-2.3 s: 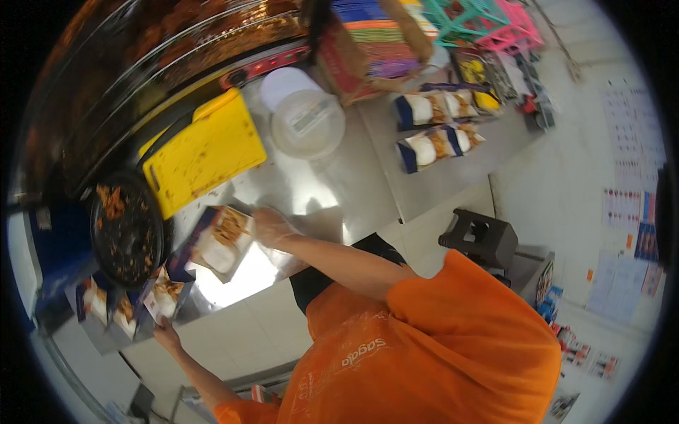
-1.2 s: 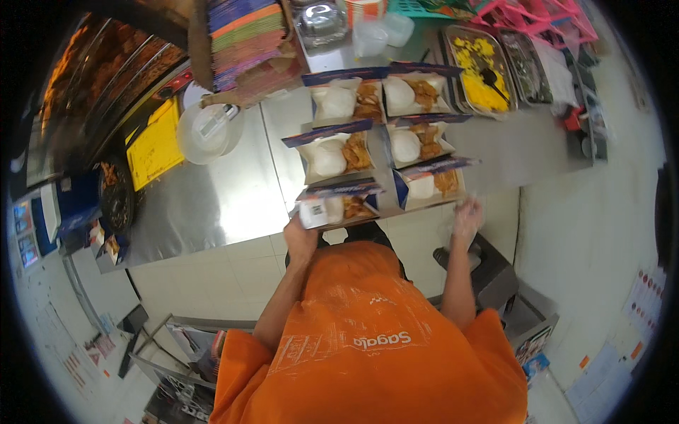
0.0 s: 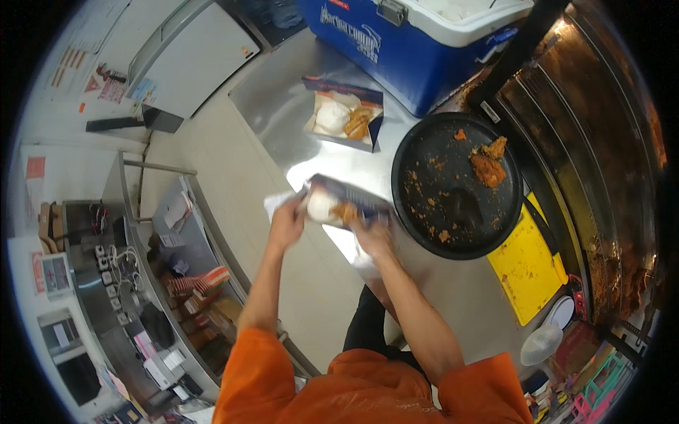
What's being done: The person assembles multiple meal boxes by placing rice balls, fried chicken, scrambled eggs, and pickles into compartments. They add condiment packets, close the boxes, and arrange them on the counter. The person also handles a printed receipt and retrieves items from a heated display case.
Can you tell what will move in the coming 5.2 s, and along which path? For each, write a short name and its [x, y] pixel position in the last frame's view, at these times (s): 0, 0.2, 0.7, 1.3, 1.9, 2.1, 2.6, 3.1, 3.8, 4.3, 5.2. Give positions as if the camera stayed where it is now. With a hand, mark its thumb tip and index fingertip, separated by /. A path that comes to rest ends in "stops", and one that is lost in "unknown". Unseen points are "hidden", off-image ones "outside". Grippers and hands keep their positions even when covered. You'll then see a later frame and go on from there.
blue meal box with rice and chicken: [342, 208] [366, 235] [467, 325] outside outside stops
blue meal box with rice and chicken: [345, 117] [345, 117] [334, 104] [363, 237] outside outside outside stops
printed paper receipt: [278, 205] [289, 224] hidden hidden hidden hidden outside outside outside outside [533, 346]
small black scoop: [548, 407] [548, 407] [548, 407] [548, 407] [548, 407] [548, 407] [548, 407] [547, 400] [546, 399] [552, 397] [545, 373]
left hand: [300, 212]/[304, 194] [301, 236]/[304, 217] [311, 121]/[309, 114] [330, 250]/[326, 234] outside outside outside outside outside outside [529, 365]/[528, 358]
right hand: [353, 209]/[376, 202] [373, 253]/[378, 240] [448, 341]/[457, 318] outside outside/[509, 423] outside outside [543, 400]/[548, 393] [541, 397]/[544, 395] [548, 397]/[546, 393] [536, 377]/[549, 362]

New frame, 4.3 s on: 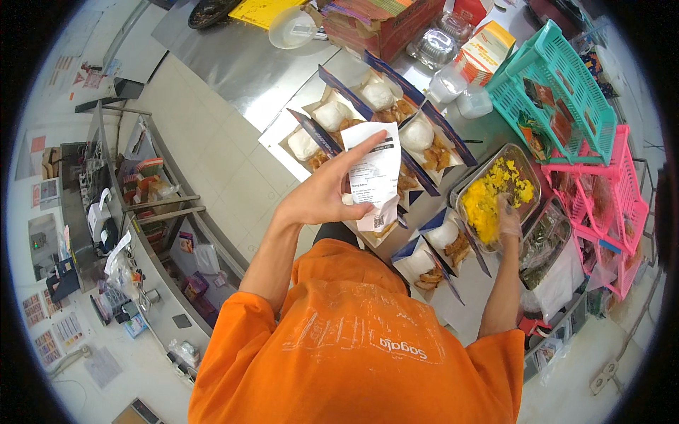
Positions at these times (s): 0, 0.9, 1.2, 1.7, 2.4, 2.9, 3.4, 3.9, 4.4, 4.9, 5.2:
printed paper receipt: [373, 170] [352, 71] [350, 73] [320, 67] [357, 126] [374, 53] [397, 112] [394, 116] [403, 98] [282, 145] [238, 155]
small black scoop: [507, 198] [381, 81] [390, 84] [508, 206] [502, 199] [423, 129] [432, 142] [456, 144] [486, 182] [481, 198] [494, 206]
left hand: [368, 211]/[386, 137] [364, 96]/[364, 94] [358, 97]/[359, 97] [318, 52]/[320, 48] [358, 153]/[359, 148] [386, 92]/[381, 90] [413, 138]/[411, 134] [405, 137]/[406, 133] [408, 131]/[398, 125] [287, 150]/[284, 153] [246, 149]/[245, 151]
right hand: [496, 199]/[499, 207] [377, 98]/[396, 80] [384, 98]/[404, 82] [497, 203]/[512, 209] [489, 194]/[495, 211] [414, 134]/[431, 120] [426, 138]/[443, 138] [450, 157]/[466, 141] [471, 191]/[493, 191] [469, 201]/[484, 206] [488, 210]/[494, 213]

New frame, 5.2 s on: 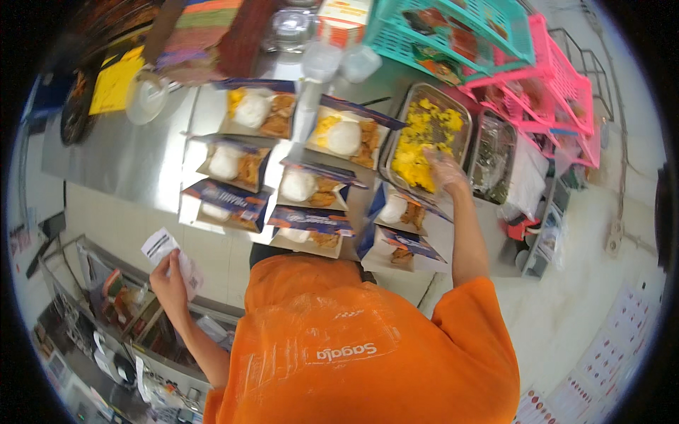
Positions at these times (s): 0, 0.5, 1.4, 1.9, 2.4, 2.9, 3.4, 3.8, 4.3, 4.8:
blue meal box with rice and chicken: [225, 207] [225, 207] [225, 207] [225, 207] [225, 207] [227, 209] [236, 196] [230, 198] [229, 206] [229, 206]
printed paper receipt: [171, 258] [189, 138] [165, 228] [215, 283] [216, 286] [201, 181] [201, 182] [197, 183] [181, 230] [208, 263]
small black scoop: [429, 152] [281, 150] [434, 155] [420, 146] [415, 155] [318, 200] [246, 180] [236, 187] [404, 177] [399, 150]
left hand: [173, 249]/[174, 247] [221, 160]/[213, 153] [163, 222]/[163, 215] [215, 277]/[213, 272] [213, 279]/[210, 275] [213, 198]/[211, 195] [229, 197]/[218, 196] [223, 200]/[213, 194] [192, 227]/[189, 222] [219, 261]/[216, 257]
right hand: [425, 159]/[431, 155] [278, 160]/[289, 149] [416, 167]/[439, 157] [408, 156]/[426, 145] [408, 156]/[421, 157] [304, 204]/[313, 192] [238, 191]/[255, 170] [237, 198]/[248, 178] [391, 191]/[393, 189] [399, 157]/[415, 156]

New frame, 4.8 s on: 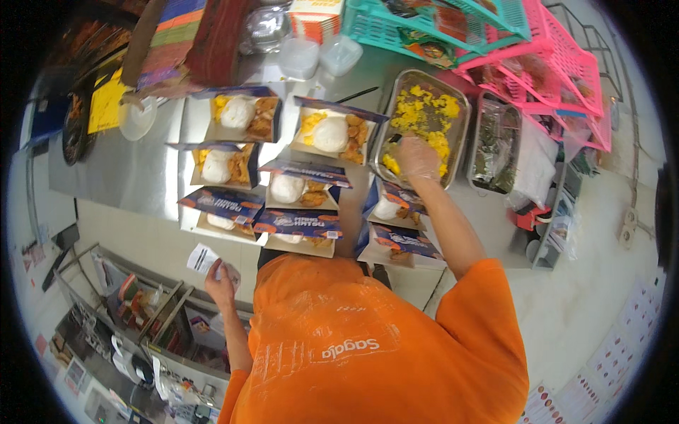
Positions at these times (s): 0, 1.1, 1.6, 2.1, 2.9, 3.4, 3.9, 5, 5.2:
printed paper receipt: [211, 265] [269, 154] [260, 154] [196, 222] [251, 248] [256, 233] [261, 219] [268, 266] [266, 264]
small black scoop: [395, 141] [290, 173] [363, 154] [425, 145] [429, 151] [316, 235] [296, 206] [429, 159] [440, 153]
left hand: [221, 262]/[218, 259] [267, 177]/[267, 177] [271, 183]/[265, 183] [206, 220]/[206, 215] [274, 249]/[266, 253] [288, 216]/[279, 229] [288, 219]/[282, 227] [258, 251]/[257, 250] [262, 253]/[260, 252]
right hand: [394, 149]/[412, 146] [294, 185]/[294, 162] [362, 167]/[373, 145] [416, 154]/[438, 150] [424, 152]/[438, 147] [315, 250]/[322, 227] [292, 217]/[309, 192] [422, 169]/[436, 156] [425, 162]/[442, 159]

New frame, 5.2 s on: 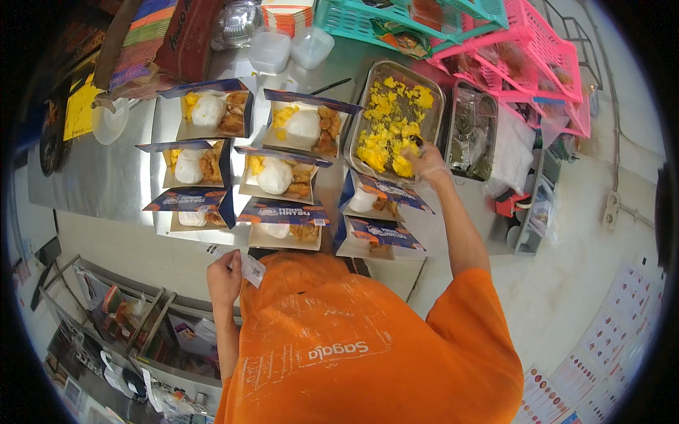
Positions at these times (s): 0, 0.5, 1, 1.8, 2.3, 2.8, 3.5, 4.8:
printed paper receipt: [244, 265] [346, 164] [334, 166] [325, 169] [328, 168] [305, 285] [326, 248] [324, 267]
small black scoop: [415, 143] [426, 142] [411, 184] [355, 186] [434, 122] [412, 145] [439, 154] [405, 100]
left hand: [238, 254]/[237, 252] [369, 206]/[362, 198] [342, 193]/[330, 186] [330, 205]/[322, 194] [341, 187]/[328, 188] [328, 275]/[321, 269] [352, 241]/[334, 246] [330, 260]/[328, 235]
right hand: [400, 153]/[417, 149] [408, 146]/[431, 149] [397, 196]/[402, 189] [370, 189]/[370, 169] [426, 136]/[437, 118] [403, 159]/[415, 142] [434, 168]/[436, 148] [389, 225]/[400, 215]

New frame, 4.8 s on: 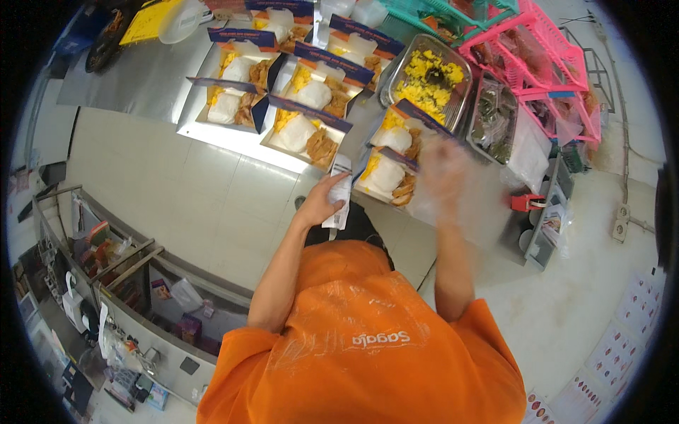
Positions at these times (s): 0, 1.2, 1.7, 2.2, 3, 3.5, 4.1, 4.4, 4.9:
printed paper receipt: [338, 193] [348, 193] [351, 202] [351, 202] [351, 202] [351, 202] hidden hidden hidden
bunch of clear packets of green seaweed: hidden hidden hidden [483, 119] [472, 129] [333, 131] [342, 175] [348, 185] [273, 177]
left hand: [343, 202]/[347, 174] [351, 209]/[339, 193] [322, 227]/[320, 228] [313, 251]/[312, 249] [481, 123]/[472, 126] [347, 122]/[349, 130] [348, 167]/[346, 171] [337, 158]/[342, 166] [271, 157]/[281, 165]
right hand: [415, 151]/[426, 149] [369, 188]/[372, 190] [410, 206]/[416, 191] [484, 131]/[489, 122] [492, 161]/[496, 153] [436, 160]/[446, 144] [360, 187]/[367, 187] [392, 183]/[389, 192] [314, 152]/[318, 154]

